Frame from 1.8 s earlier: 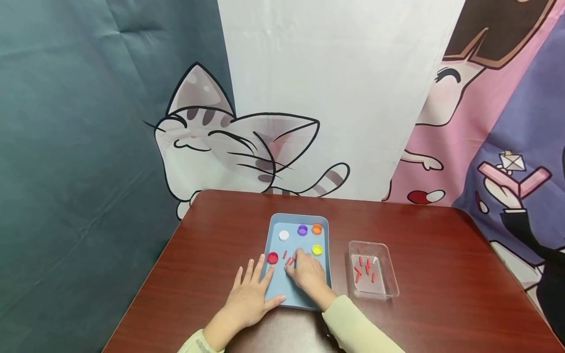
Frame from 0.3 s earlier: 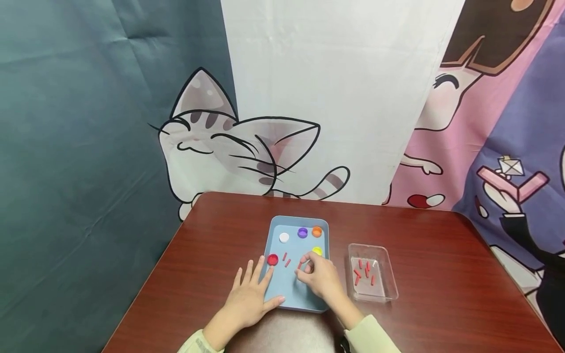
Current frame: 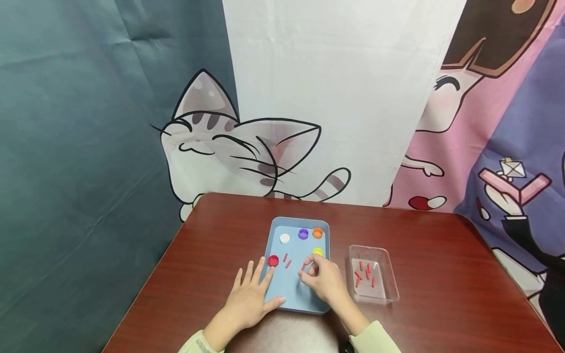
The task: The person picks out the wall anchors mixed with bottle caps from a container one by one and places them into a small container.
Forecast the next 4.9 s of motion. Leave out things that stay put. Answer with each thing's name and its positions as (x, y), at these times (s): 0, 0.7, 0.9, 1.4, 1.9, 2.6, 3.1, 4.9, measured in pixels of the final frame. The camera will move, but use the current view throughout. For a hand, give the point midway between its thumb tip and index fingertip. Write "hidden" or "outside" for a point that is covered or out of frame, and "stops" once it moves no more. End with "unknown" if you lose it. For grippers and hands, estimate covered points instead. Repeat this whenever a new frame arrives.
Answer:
red wall anchor: (304, 266) (317, 267) (322, 266) (336, 263) (350, 263) (368, 266) (373, 268) hidden
right hand: (303, 272) (316, 272) (321, 272) (335, 268) (349, 268) (368, 271) (374, 272) (334, 260)

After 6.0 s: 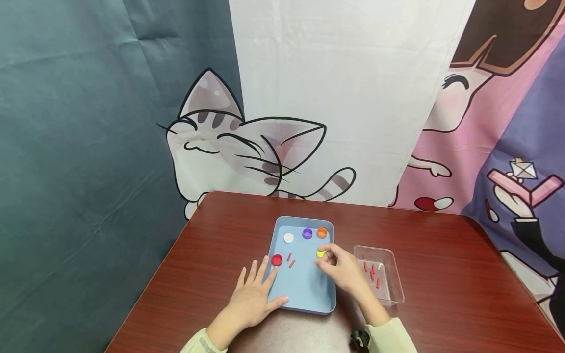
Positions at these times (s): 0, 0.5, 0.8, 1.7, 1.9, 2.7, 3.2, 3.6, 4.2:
right hand: (317, 258) (308, 258) (304, 259) (293, 264) (292, 267) (291, 268) (290, 270) (292, 272) (298, 275)

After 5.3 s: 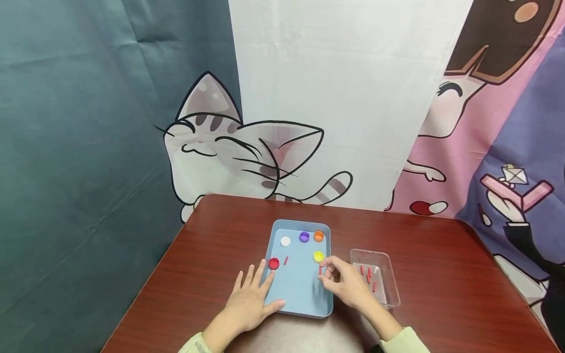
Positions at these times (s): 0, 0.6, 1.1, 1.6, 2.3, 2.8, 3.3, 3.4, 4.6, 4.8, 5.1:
red wall anchor: (320, 271) (339, 268) (359, 266) (374, 263) (388, 264) (381, 282) hidden hidden hidden hidden hidden
right hand: (320, 276) (340, 273) (359, 271) (374, 269) (389, 270) (392, 268) (376, 264) (370, 262) (336, 257) (332, 257) (325, 257)

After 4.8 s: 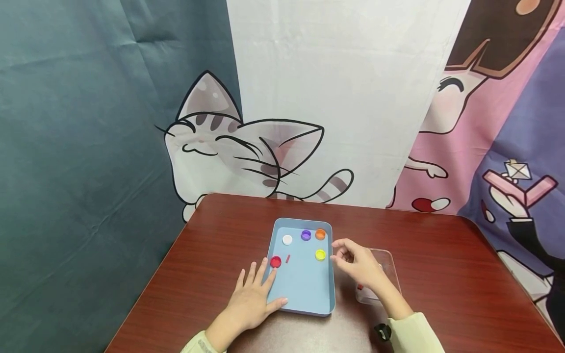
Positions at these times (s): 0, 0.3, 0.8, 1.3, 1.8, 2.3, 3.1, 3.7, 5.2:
red wall anchor: (288, 259) (288, 259) (288, 259) (288, 259) (288, 259) (288, 259) (288, 259) (287, 260) (316, 262)
right hand: (333, 255) (326, 255) (318, 254) (307, 255) (299, 257) (291, 261) (287, 264) (287, 264) (316, 267)

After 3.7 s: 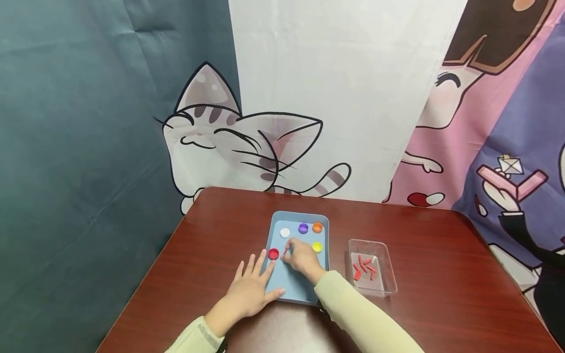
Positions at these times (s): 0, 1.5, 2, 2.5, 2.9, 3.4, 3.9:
red wall anchor: (285, 252) (314, 254) (329, 256) (344, 259) (358, 262) (370, 264) (383, 265)
right hand: (284, 256) (313, 259) (328, 261) (343, 264) (356, 268) (372, 270) (383, 270)

